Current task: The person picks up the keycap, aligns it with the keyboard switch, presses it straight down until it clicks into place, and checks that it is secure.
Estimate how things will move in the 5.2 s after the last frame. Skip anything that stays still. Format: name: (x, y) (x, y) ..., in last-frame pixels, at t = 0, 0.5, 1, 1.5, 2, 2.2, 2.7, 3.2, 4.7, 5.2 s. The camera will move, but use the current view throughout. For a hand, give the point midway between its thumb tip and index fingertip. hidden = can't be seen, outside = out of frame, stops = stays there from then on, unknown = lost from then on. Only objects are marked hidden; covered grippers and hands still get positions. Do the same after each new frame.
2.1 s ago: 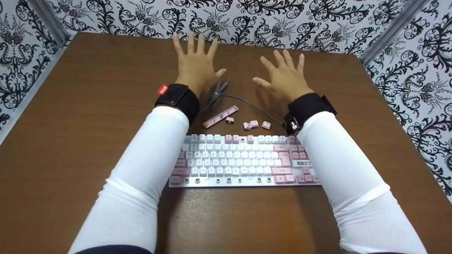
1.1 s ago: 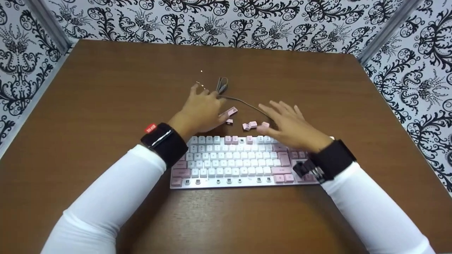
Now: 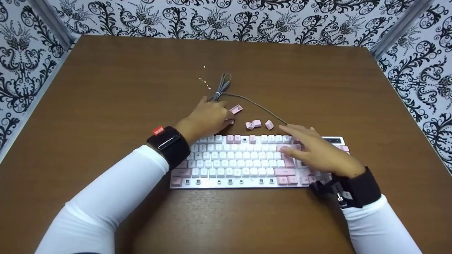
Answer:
small pink keycap: (231, 121) (227, 122) (218, 125) (201, 149) (192, 176) (191, 179) (187, 182) (187, 182) (189, 178) hidden
left hand: (234, 123) (230, 123) (218, 127) (204, 151) (193, 180) (193, 181) (188, 183) stops
right hand: (281, 139) (282, 143) (278, 146) (275, 149) (278, 141) (278, 138) (246, 166) (249, 167) (251, 163) (251, 163)

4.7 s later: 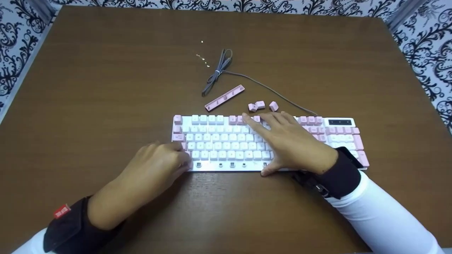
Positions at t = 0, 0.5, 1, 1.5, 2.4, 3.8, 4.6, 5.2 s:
left hand: (186, 169) (188, 168) (186, 166) (187, 168) (183, 164) (198, 149) (246, 105) (255, 109)

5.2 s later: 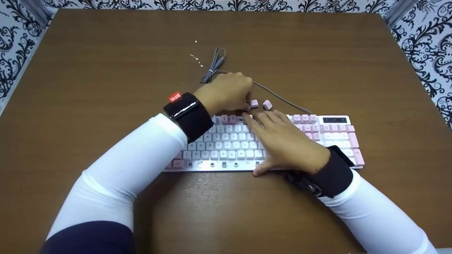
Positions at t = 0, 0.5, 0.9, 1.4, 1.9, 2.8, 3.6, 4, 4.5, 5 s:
small pink keycap: (248, 106) (246, 105) (237, 102) (219, 119) (202, 141) (190, 165) stops
left hand: (248, 108) (246, 106) (237, 103) (219, 122) (201, 144) (187, 165) (192, 169) stops

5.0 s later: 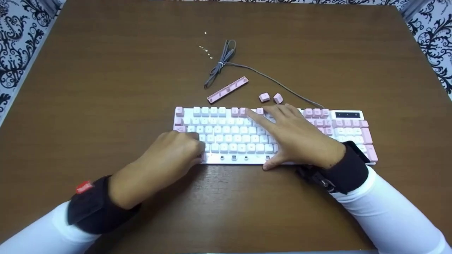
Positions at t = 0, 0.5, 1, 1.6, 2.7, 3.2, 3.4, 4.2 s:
left hand: (201, 160) (201, 161) (220, 140) (214, 143) stops
right hand: (256, 142) (256, 143) (256, 142) (256, 142) (281, 98) (279, 102) (277, 102) (273, 102)

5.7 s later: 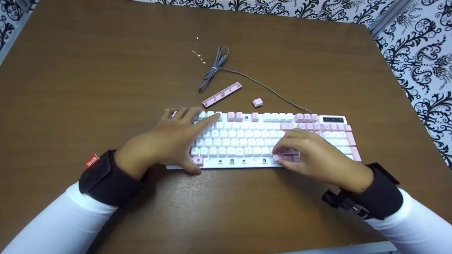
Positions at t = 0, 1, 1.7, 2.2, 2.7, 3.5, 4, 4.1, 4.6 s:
right hand: (277, 160) (275, 164) (277, 163) (277, 163) (283, 168) (283, 160) (271, 108) (266, 105) (257, 104)

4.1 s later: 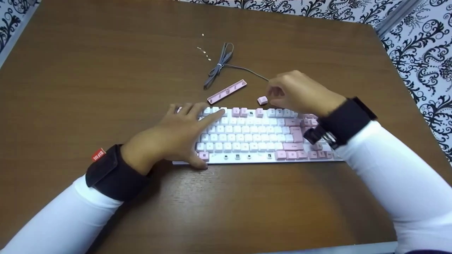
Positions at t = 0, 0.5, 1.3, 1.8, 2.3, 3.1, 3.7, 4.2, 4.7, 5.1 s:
small pink keycap: (263, 100) (261, 100) (267, 109) (269, 127) (270, 146) (270, 155) stops
right hand: (272, 103) (262, 102) (267, 113) (269, 131) (270, 150) (271, 158) stops

